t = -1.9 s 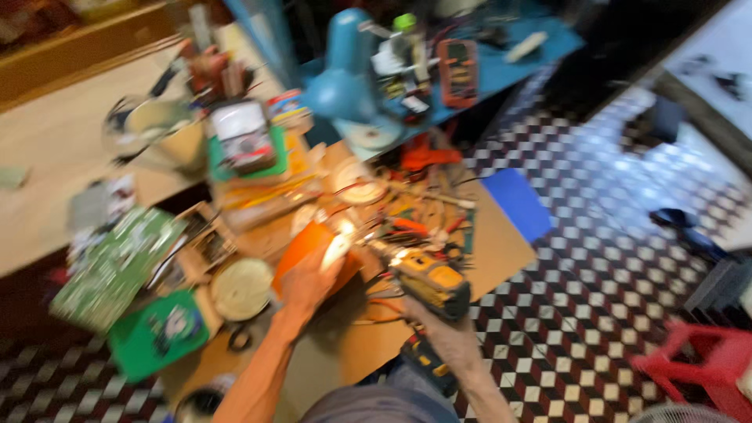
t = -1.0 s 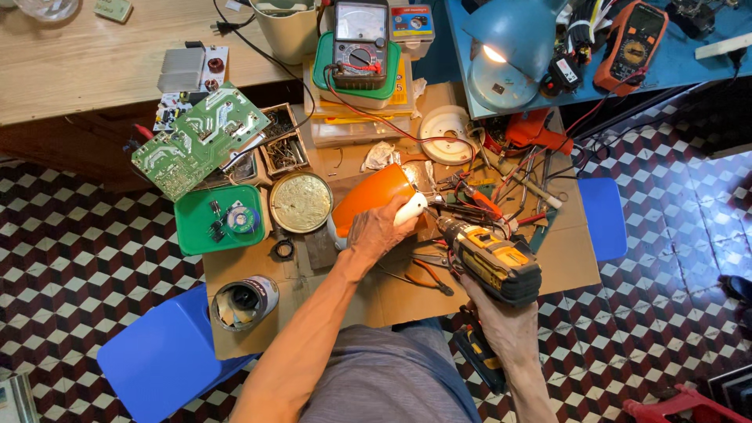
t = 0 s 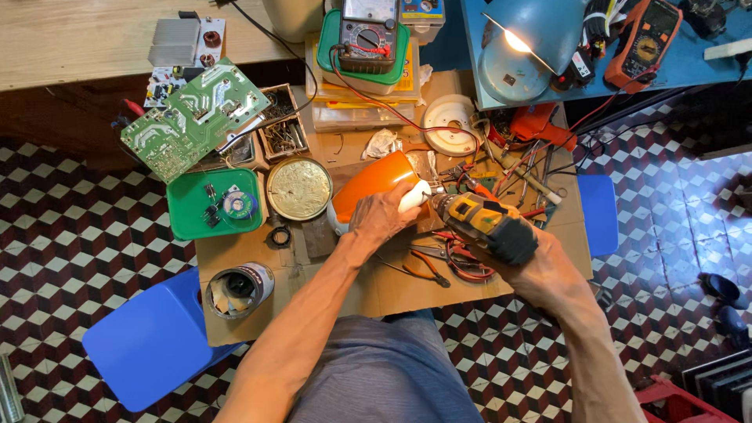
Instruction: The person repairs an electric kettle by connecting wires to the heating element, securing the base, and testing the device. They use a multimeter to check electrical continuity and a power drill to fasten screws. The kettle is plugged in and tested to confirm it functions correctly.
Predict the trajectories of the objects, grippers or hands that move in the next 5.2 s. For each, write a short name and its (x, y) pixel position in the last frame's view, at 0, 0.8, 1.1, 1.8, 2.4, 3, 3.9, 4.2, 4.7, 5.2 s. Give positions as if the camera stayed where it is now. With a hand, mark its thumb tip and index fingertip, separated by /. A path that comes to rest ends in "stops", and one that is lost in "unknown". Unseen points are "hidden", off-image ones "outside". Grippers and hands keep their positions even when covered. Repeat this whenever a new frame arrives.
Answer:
orange electric kettle with white handle: (374, 192) (375, 193) (372, 192) (369, 199) (359, 198) (373, 195) (363, 199) (363, 198) (357, 198) (354, 203)
yellow and black cordless drill: (486, 227) (494, 208) (491, 207) (498, 207) (522, 210) (501, 219) stops
left hand: (417, 210)/(412, 188) (416, 207)/(413, 186) (420, 200)/(417, 184) (415, 203)/(410, 185) (414, 195)/(406, 190) (422, 195)/(412, 189) (392, 220)/(385, 193) stops
right hand: (472, 251)/(479, 226) (466, 235)/(476, 219) (459, 235)/(471, 213) (479, 239)/(484, 232) (500, 241)/(506, 224) (496, 233)/(491, 235) (410, 200)/(408, 184) (410, 193)/(411, 182) (410, 191)/(411, 185) (405, 189)/(407, 187)

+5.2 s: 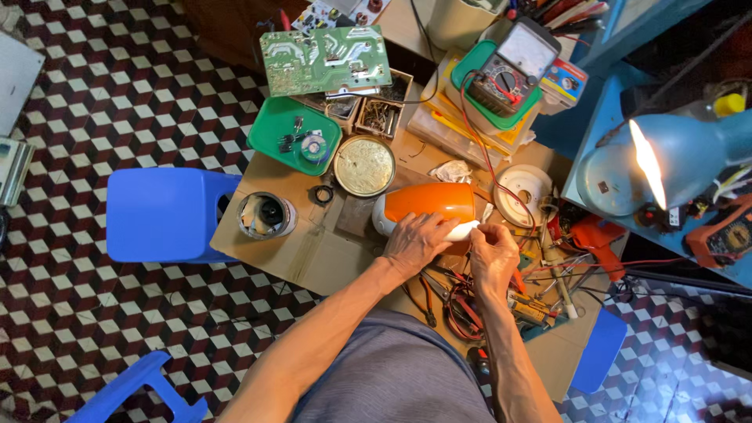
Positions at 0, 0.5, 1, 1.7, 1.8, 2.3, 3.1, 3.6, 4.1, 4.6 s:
orange electric kettle with white handle: (425, 211) (424, 211) (426, 221) (425, 227) (425, 227) (410, 225) (411, 208) (422, 227) (434, 240) (424, 232)
left hand: (447, 248)/(457, 219) (446, 252)/(455, 222) (448, 269)/(462, 238) (448, 280)/(467, 248) (450, 279)/(465, 247) (434, 279)/(448, 255) (413, 241)/(414, 213) (397, 285)/(391, 254) (397, 275)/(384, 251) (428, 235)/(416, 212)
right hand: (477, 229)/(478, 228) (477, 233)/(483, 230) (478, 252)/(479, 249) (469, 264)/(478, 261) (470, 264)/(480, 260) (438, 214)/(445, 206) (494, 232)/(492, 228) (478, 241)/(463, 226) (508, 223)/(506, 205) (468, 230)/(459, 220)

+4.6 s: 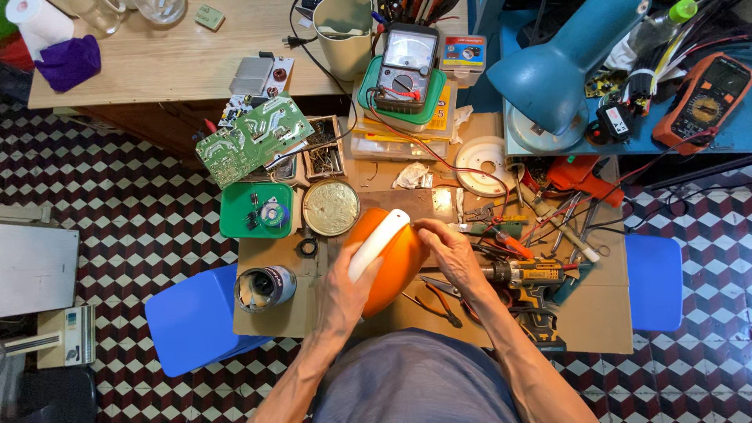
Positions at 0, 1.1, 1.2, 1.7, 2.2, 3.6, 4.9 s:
orange electric kettle with white handle: (383, 256) (373, 244) (375, 242) (375, 238) (371, 233) (379, 235) (387, 235)
left hand: (378, 261)/(363, 244) (390, 197)/(387, 184) (374, 192)/(375, 187) (385, 251)/(356, 207) (370, 247)/(374, 219) (375, 244)/(353, 215) (383, 244)/(363, 214)
right hand: (426, 235)/(419, 229) (371, 255)/(398, 230) (385, 246)/(398, 244) (406, 261)/(406, 256) (498, 237)/(498, 236) (496, 298)/(500, 305) (517, 302)/(541, 289)

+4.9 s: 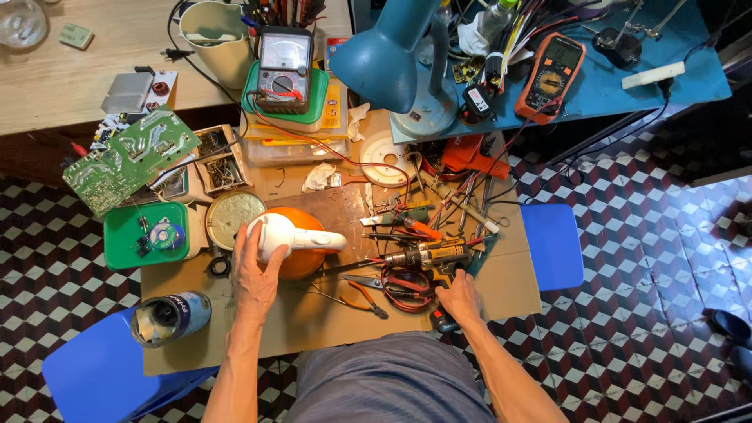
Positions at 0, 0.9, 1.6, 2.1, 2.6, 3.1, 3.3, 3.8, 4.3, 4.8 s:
orange electric kettle with white handle: (288, 241) (278, 241) (278, 248) (284, 246) (299, 248) (318, 238) (319, 240) (313, 262) (313, 252) (318, 240)
yellow and black cordless drill: (442, 256) (535, 323) (486, 268) (493, 257) stops
left hand: (285, 251)/(260, 223) (280, 244)/(258, 216) (282, 249)/(259, 222) (282, 249)/(258, 222) (287, 256)/(261, 231) (296, 245)/(268, 218) (306, 242)/(277, 211) (306, 241)/(298, 225) (246, 281)/(245, 277) (282, 241)/(258, 217)
right hand: (439, 288)/(459, 272) (501, 324)/(514, 333) (459, 287)/(467, 290) (438, 291)/(441, 284) (430, 283)/(433, 274) (320, 216)/(323, 201) (301, 196)/(302, 172) (266, 128)/(291, 81) (279, 276)/(276, 218) (287, 259)/(297, 206)

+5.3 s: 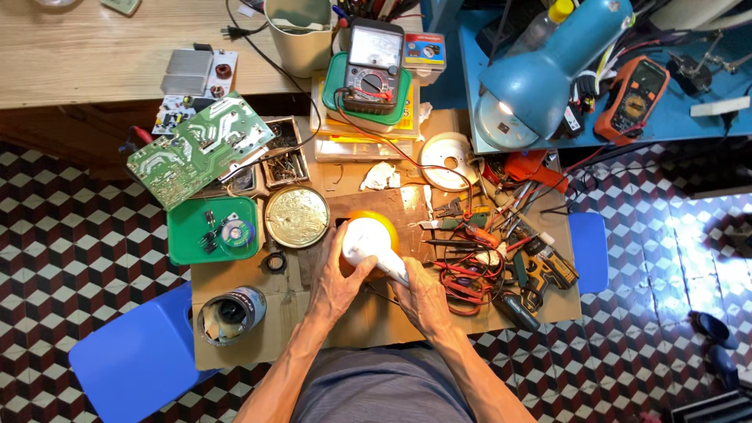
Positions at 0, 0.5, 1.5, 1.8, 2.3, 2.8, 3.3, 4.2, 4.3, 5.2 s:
black analog multimeter: (374, 68) (374, 68) (374, 68) (374, 68) (367, 60) (349, 88) (362, 98) (358, 85) (358, 83) (364, 80)
tool with round red handle: outside outside outside outside outside outside outside (359, 7) (357, 0) outside
left hand: (372, 260)/(344, 224) (376, 267)/(359, 222) (407, 253)/(384, 232) (403, 248)/(377, 230) (386, 95)/(340, 61) (378, 123)/(328, 81) (384, 12)/outside (371, 25)/(371, 11) (370, 20)/(372, 8) outside
right hand: (397, 281)/(401, 264) (394, 281)/(401, 260) (447, 258)/(442, 253) (420, 263)/(410, 251) (424, 148)/(424, 136) (383, 95)/(383, 95) (382, 90)/(379, 90) (381, 94)/(380, 93) stops

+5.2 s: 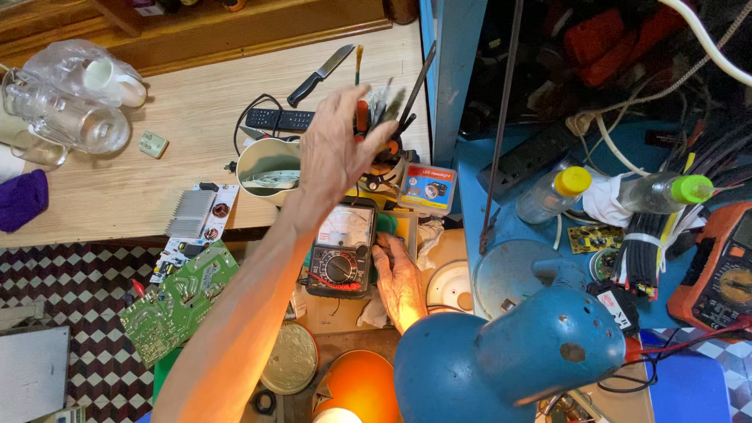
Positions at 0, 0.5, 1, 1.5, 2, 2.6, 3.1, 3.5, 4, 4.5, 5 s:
orange electric kettle with white handle: (356, 391) (356, 391) (356, 391) (356, 391) (369, 376) (382, 371) (377, 366) (373, 372) (369, 358) (377, 358) (379, 361)
black analog multimeter: (342, 249) (328, 260) stops
thin knife with wooden handle: hidden hidden (275, 373) outside outside outside outside outside outside outside outside
left hand: (386, 128)/(367, 100) (376, 167)/(367, 177) (289, 324)/(268, 340) outside outside/(324, 422) outside/(327, 412) outside/(324, 408) outside outside/(344, 406) outside/(345, 408) outside/(357, 408)
right hand: (379, 249)/(382, 234) (388, 269)/(390, 253) (444, 391)/(422, 381) outside outside outside outside outside outside outside outside

